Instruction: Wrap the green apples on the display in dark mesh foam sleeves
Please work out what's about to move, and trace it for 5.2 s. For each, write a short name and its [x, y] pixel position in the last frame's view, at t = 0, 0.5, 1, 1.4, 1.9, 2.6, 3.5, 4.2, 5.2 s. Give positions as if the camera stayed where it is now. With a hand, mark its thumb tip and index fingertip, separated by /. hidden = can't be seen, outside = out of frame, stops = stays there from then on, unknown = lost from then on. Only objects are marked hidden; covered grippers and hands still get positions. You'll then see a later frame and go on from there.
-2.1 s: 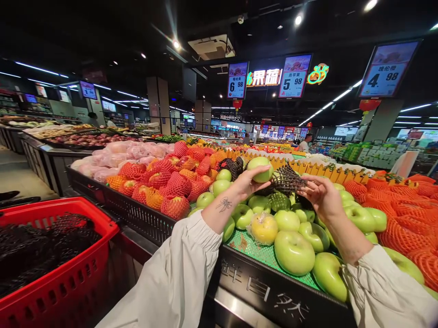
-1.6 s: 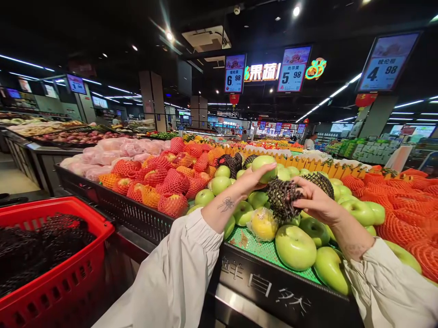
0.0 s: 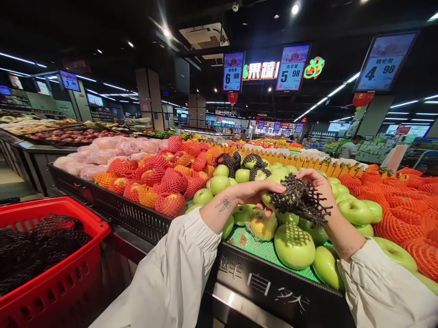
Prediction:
green apple: [270, 197] [271, 182] [282, 192] [291, 184] [301, 180] [284, 192] [284, 190] [305, 178] [272, 209]
black mesh foam sleeve: [300, 199] [286, 184] [285, 191] [288, 185] [294, 180] [281, 192] [284, 190] [301, 177] [265, 208]
yellow apple in clear plastic wrap: [263, 224] [263, 224] [263, 224] [263, 224] [263, 224] [263, 224] [263, 224] [263, 225] [240, 147]
left hand: [285, 192]/[280, 194] [283, 174]/[280, 185] [290, 184]/[283, 189] [286, 186]/[274, 181] [286, 188]/[279, 174] [279, 207]/[290, 169] [283, 203]/[299, 181] [273, 220]/[277, 207] [224, 137]/[239, 137]
right hand: [291, 182]/[296, 178] [283, 190]/[283, 179] [281, 201]/[291, 175] [277, 194]/[289, 172] [287, 182]/[299, 169] [286, 197]/[276, 179] [290, 195]/[275, 179] [296, 173]/[302, 172] [271, 229]/[264, 194]

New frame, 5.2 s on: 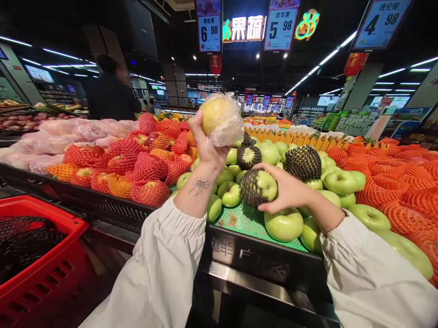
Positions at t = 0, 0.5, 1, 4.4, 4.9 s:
green apple: [261, 188] [247, 214] stops
black mesh foam sleeve: [253, 188] [248, 222] stops
yellow apple in clear plastic wrap: [220, 118] [233, 130] [248, 148] [260, 189] [267, 184]
black mesh foam sleeve: hidden hidden hidden [257, 114] [278, 132]
left hand: [198, 106]/[220, 107] [220, 117]/[232, 122] [260, 149]/[239, 137] [263, 125]/[260, 120] [274, 145]/[279, 131]
right hand: [260, 208]/[252, 173] [260, 234]/[237, 203] [252, 221]/[244, 196] [259, 202]/[248, 177] [262, 195]/[253, 171]

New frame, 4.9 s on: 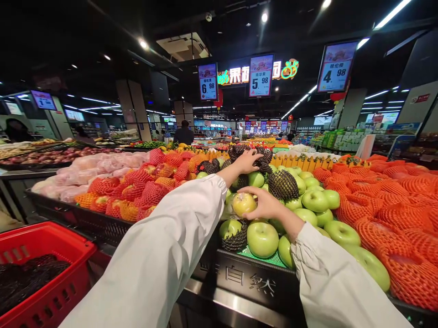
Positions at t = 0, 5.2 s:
yellow apple in clear plastic wrap: [244, 204] [264, 176]
black mesh foam sleeve: [261, 159] [264, 176]
left hand: [258, 169]/[263, 157] [253, 167]/[260, 171]
right hand: [244, 214]/[237, 194] [252, 188]/[263, 166]

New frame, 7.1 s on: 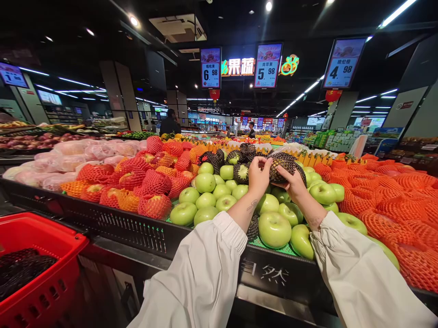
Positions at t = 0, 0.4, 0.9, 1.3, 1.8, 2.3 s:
yellow apple in clear plastic wrap: [283, 169] [296, 162] [292, 163] [285, 166] [274, 166] [258, 142]
black mesh foam sleeve: [283, 168] [291, 163] [290, 162] [284, 165] [275, 164] [267, 144]
left hand: [271, 159]/[268, 163] [273, 161]/[271, 161] [290, 176]/[292, 155] [289, 181]/[282, 151] [284, 177]/[271, 153] [265, 126]/[249, 135]
right hand: [276, 166]/[277, 162] [285, 162]/[296, 158] [283, 169]/[296, 152] [282, 172]/[285, 152] [277, 177]/[281, 146] [288, 166]/[316, 146]

